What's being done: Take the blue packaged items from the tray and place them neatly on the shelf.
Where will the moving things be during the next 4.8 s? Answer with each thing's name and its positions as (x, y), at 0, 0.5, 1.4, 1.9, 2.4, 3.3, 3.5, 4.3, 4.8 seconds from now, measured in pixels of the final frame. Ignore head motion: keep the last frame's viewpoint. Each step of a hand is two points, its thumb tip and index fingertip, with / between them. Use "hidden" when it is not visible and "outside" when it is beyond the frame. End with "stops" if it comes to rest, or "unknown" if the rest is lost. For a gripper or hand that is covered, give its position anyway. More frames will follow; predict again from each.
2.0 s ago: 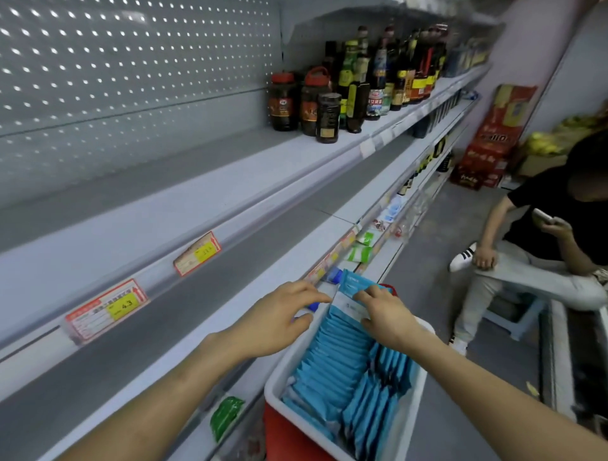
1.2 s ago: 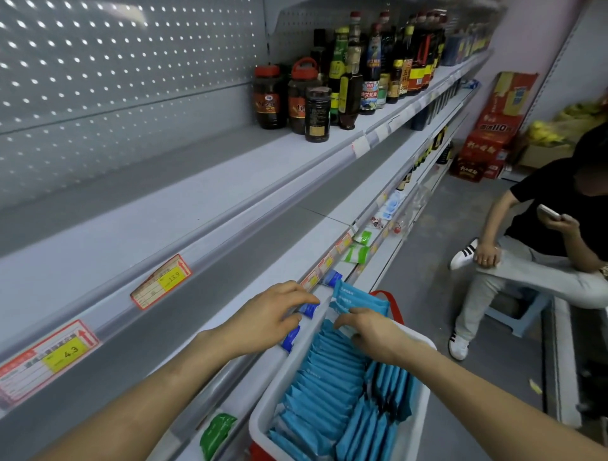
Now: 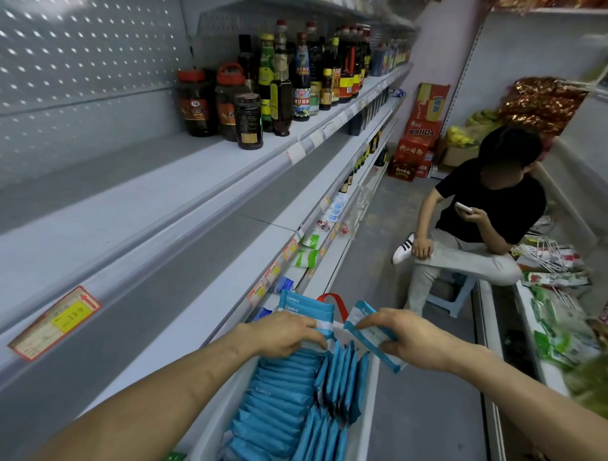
blue and white wipes pack: (373, 335) (347, 323) outside hidden hidden hidden hidden hidden hidden
blue and white wipes pack: (307, 317) (268, 289) outside outside outside hidden hidden hidden hidden
left hand: (296, 338)/(327, 342) (253, 289)/(288, 279) outside outside unknown
right hand: (383, 344)/(357, 323) (353, 329)/(331, 316) outside unknown

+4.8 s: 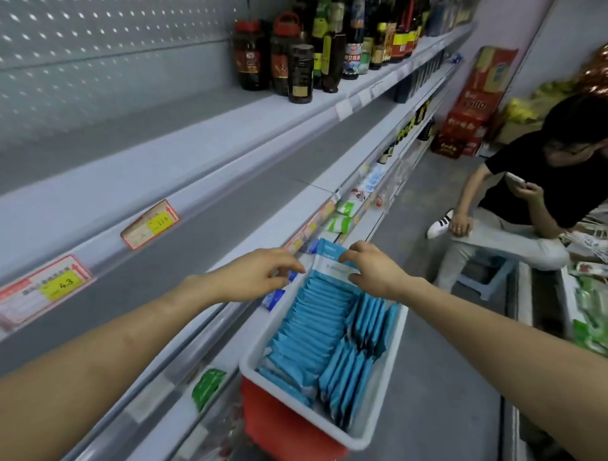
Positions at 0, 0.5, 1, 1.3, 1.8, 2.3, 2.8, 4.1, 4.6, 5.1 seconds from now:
blue and white wipes pack: (335, 264) (331, 270) (338, 261) (366, 263) (411, 285) (389, 265) (273, 153) outside outside outside
blue and white wipes pack: hidden hidden hidden (334, 259) (337, 279) (334, 259) (188, 124) outside outside hidden
left hand: (282, 281)/(300, 273) (250, 272)/(267, 264) (274, 269)/(291, 263) (320, 252)/(339, 247) (334, 276)/(345, 277) (321, 263)/(339, 263) (163, 135)/(191, 126) outside outside outside
right hand: (353, 275)/(341, 258) (346, 283)/(328, 274) (344, 294)/(327, 286) (378, 289)/(360, 280) (422, 305)/(400, 295) (405, 287)/(381, 277) (292, 176)/(264, 172) outside outside outside

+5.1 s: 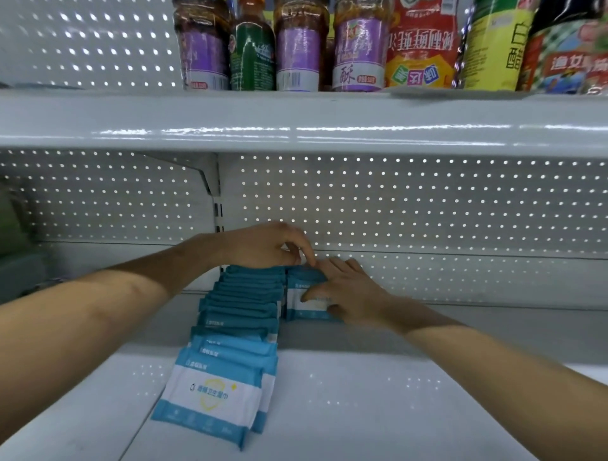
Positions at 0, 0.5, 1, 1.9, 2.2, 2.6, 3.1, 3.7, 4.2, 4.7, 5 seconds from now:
left hand: (297, 260)/(314, 266) (458, 297)/(487, 308) outside outside outside outside outside outside outside outside outside
right hand: (334, 310)/(306, 298) (549, 368)/(514, 338) outside outside outside outside unknown

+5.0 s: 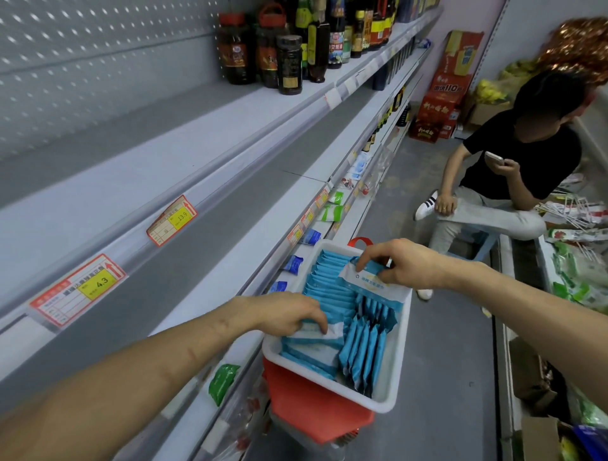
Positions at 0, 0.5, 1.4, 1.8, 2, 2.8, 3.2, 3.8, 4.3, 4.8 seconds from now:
blue and white wipes pack: (374, 282) (320, 169) outside outside outside hidden hidden hidden hidden hidden
blue and white wipes pack: (313, 334) (239, 188) hidden hidden hidden outside outside hidden hidden hidden
left hand: (295, 322)/(323, 330) (212, 183)/(251, 182) unknown
right hand: (379, 277)/(358, 271) (316, 157)/(290, 153) outside outside outside outside outside (331, 168)/(306, 168) (332, 327)/(314, 319) (314, 359)/(306, 348)

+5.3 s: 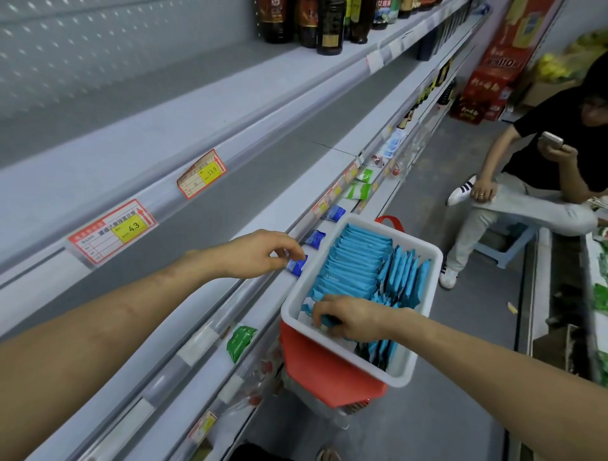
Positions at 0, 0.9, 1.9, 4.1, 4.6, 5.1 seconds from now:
blue and white wipes pack: (323, 316) (414, 261) (425, 280) outside outside hidden
blue and white wipes pack: hidden (328, 320) (333, 322) hidden hidden outside
left hand: (285, 260)/(303, 260) (322, 299)/(340, 303) (317, 319)/(333, 328) unknown
right hand: (333, 330)/(320, 325) (426, 267)/(400, 256) (429, 288)/(409, 276) outside outside outside

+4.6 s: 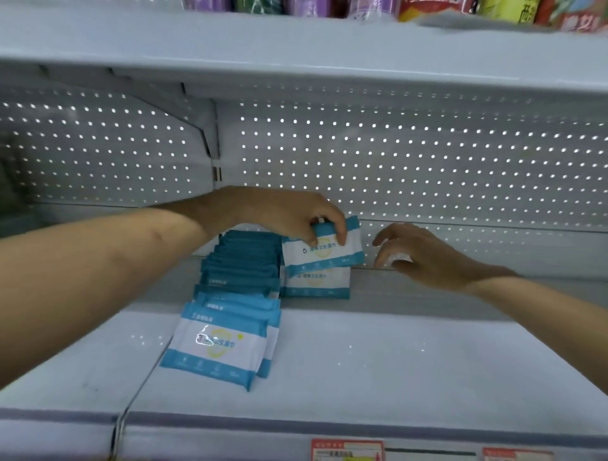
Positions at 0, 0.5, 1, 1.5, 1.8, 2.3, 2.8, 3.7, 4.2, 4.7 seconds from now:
blue and white wipes pack: hidden (320, 285) (350, 313) hidden hidden hidden hidden hidden hidden hidden
right hand: (402, 266)/(380, 268) (445, 291)/(421, 295) outside outside outside outside outside unknown

